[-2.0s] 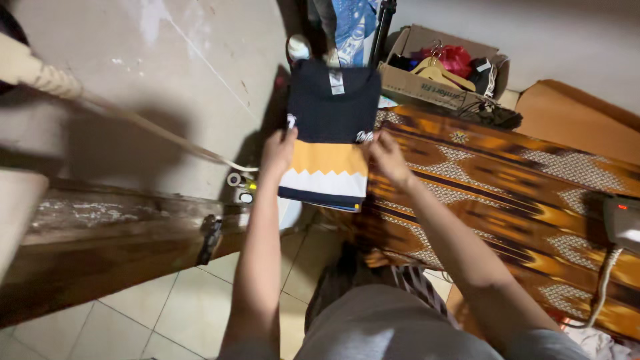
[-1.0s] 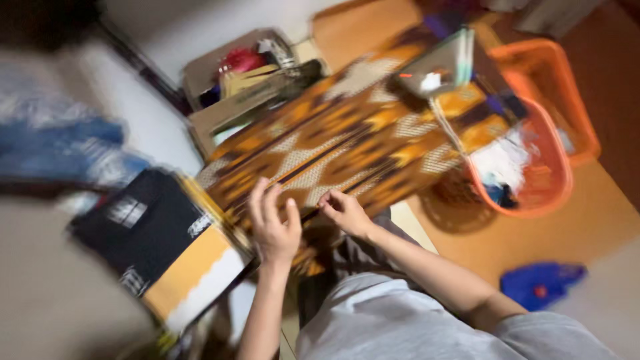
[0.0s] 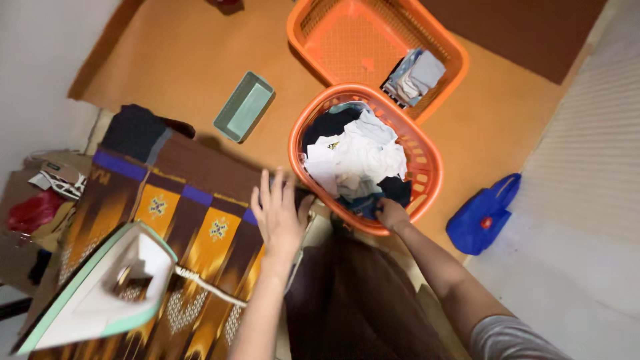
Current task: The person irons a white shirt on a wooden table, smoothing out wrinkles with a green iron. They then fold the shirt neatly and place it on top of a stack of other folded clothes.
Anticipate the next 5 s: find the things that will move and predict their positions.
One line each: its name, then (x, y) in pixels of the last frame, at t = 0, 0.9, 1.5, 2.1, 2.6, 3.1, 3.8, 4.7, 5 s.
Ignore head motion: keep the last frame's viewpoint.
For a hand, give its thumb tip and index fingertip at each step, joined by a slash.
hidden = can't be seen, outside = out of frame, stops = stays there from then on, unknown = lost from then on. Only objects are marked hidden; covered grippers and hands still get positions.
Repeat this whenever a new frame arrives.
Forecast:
white buttoned shirt with navy pocket: hidden hidden hidden hidden (383, 165) (439, 207) (362, 358) outside outside
left hand: (308, 201)/(303, 187) (351, 197)/(346, 197) (352, 195)/(347, 195) (353, 190)/(349, 188) (350, 189)/(345, 191) (351, 204)/(345, 177) outside unknown
right hand: (377, 212)/(378, 205) (374, 194)/(376, 194) (368, 197)/(373, 190) (343, 197)/(348, 193) (416, 199)/(416, 203) (539, 229)/(546, 229) outside unknown

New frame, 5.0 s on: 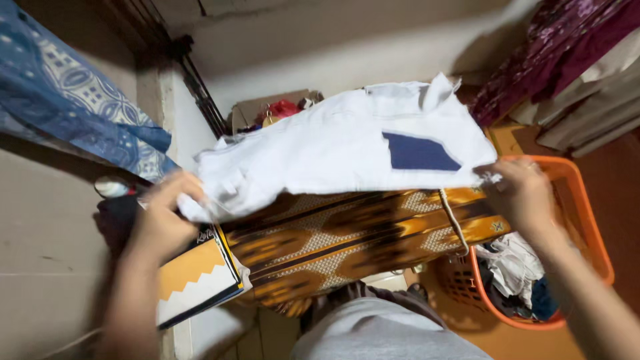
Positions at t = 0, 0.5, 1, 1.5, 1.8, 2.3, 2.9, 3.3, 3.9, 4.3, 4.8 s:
white buttoned shirt with navy pocket: (340, 145) (339, 201) (341, 205) (341, 205) (341, 205) (352, 203) (345, 201) (341, 203) (335, 195) stops
green and white iron: (433, 176) (433, 176) (464, 162) (485, 147) (483, 148) (483, 148) (483, 148) (475, 135) (345, 232) (316, 237) (272, 221)
left hand: (191, 210)/(197, 197) (288, 290)/(288, 288) (380, 260)/(373, 225) (446, 240)/(442, 215) (448, 237)/(446, 219) (449, 240)/(448, 224) (305, 250)/(288, 249) (264, 263)/(261, 275) (259, 251)/(259, 257) (260, 251)/(261, 256) (255, 255)/(259, 258)
right hand: (483, 185)/(479, 170) (447, 228)/(449, 220) (469, 171)/(475, 168) (490, 158)/(491, 154) (497, 174)/(499, 162) (429, 175)/(437, 177) (473, 171)/(492, 160) (486, 141)/(491, 135) (333, 226)/(338, 219) (305, 236)/(311, 226) (255, 225)/(262, 211)

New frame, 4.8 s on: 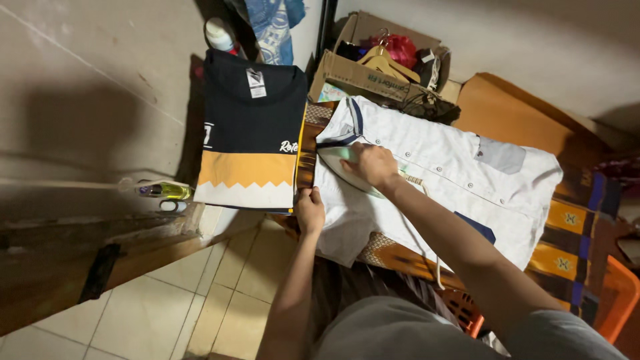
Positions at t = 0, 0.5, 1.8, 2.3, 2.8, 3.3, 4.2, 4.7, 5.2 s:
white buttoned shirt with navy pocket: (430, 185) (430, 185) (432, 183) (436, 187) (435, 198) (432, 191) stops
green and white iron: (358, 168) (342, 165) (439, 196) (456, 225) (417, 249) (369, 252) (341, 225) (330, 247) (379, 264)
left hand: (315, 187)/(315, 192) (315, 185)/(314, 191) (345, 149)/(336, 146) (356, 249)/(360, 244) (311, 232)/(302, 230) (319, 232)/(315, 231) (308, 243)/(308, 242) (277, 236)/(279, 232) (314, 227)/(312, 218)
right hand: (342, 163)/(355, 152) (327, 164)/(339, 152) (440, 177)/(454, 186) (462, 204)/(472, 206) (414, 231)/(425, 233) (362, 233)/(381, 230) (330, 210)/(348, 208) (309, 241)/(328, 236) (374, 249)/(390, 245)

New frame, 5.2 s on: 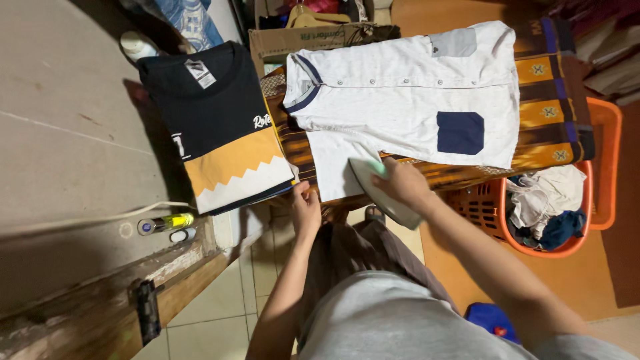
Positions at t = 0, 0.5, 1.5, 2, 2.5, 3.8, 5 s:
green and white iron: (385, 190) (484, 148) (437, 110) (473, 130) (484, 135) (508, 132) (573, 96)
left hand: (312, 190)/(307, 183) (379, 156)/(360, 151) (412, 180)/(408, 161) (417, 173)/(413, 164) (427, 142)/(409, 114) (366, 122)/(350, 111) (498, 145)/(501, 138)
right hand: (374, 179)/(387, 169) (476, 143)/(485, 131) (424, 109)/(431, 103) (462, 126)/(467, 122) (474, 133)/(476, 124) (501, 131)/(495, 121) (574, 90)/(582, 82)

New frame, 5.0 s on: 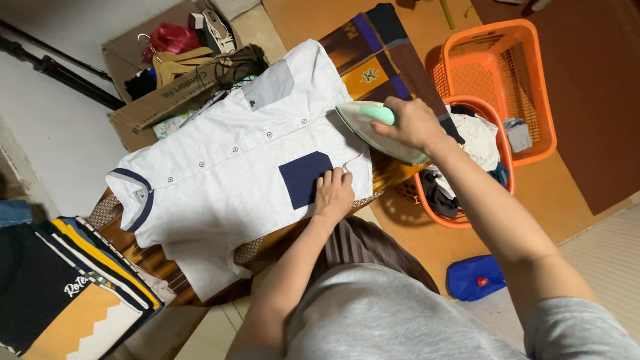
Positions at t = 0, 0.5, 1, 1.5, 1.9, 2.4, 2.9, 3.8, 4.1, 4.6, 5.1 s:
white buttoned shirt with navy pocket: (245, 168) (245, 168) (245, 168) (245, 168) (245, 168) (245, 168) (245, 168) (254, 174) (254, 170) (230, 171) (275, 219)
green and white iron: (380, 130) (372, 132) (355, 184) (366, 159) (359, 168) (364, 151) (368, 121) (405, 108) (402, 113) stops
left hand: (347, 186)/(348, 176) (362, 200)/(364, 193) (239, 206)/(227, 199) (206, 217)/(186, 209) (338, 113)/(343, 112) (354, 98)/(355, 101) (240, 116)/(233, 105) (149, 235)/(155, 245) (142, 236)/(148, 246) (70, 225)/(76, 236) (155, 336)/(155, 337)
right hand: (376, 126)/(386, 110) (363, 133)/(370, 118) (343, 197)/(342, 182) (353, 143)/(369, 134) (351, 154)/(369, 147) (349, 146)/(365, 143) (364, 102)/(382, 100) (408, 128)/(415, 116) (400, 153)/(423, 147) (351, 134)/(350, 132) (417, 219)/(419, 220)

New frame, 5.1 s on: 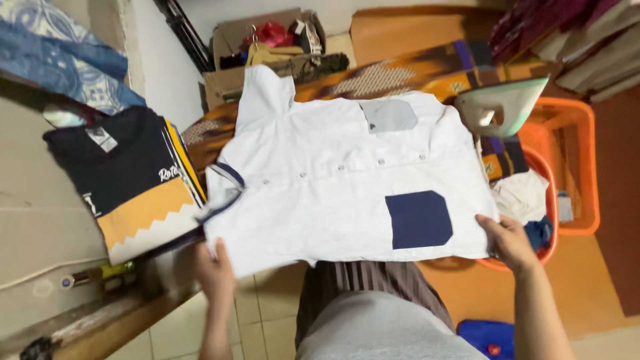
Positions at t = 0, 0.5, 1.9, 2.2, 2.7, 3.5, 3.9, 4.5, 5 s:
white buttoned shirt with navy pocket: (345, 180) (335, 170) (321, 162) (312, 167) (313, 159) stops
green and white iron: (500, 108) (500, 108) (485, 99) (404, 146) (238, 166) (259, 175) (260, 176) (317, 148) (358, 146)
left hand: (220, 239)/(215, 243) (239, 197)/(227, 191) (226, 189)/(234, 195) (227, 185)/(237, 188) (229, 188)/(231, 186) (243, 191)/(238, 195) (248, 195)/(239, 193) (267, 182)/(237, 165) (280, 180)/(256, 162)
right hand: (480, 218)/(478, 222) (427, 173)/(430, 162) (503, 108)/(517, 96) (408, 130)/(419, 118) (236, 164)/(249, 151) (260, 183)/(270, 168) (265, 181)/(270, 168) (318, 153)/(322, 137) (356, 157)/(357, 139)

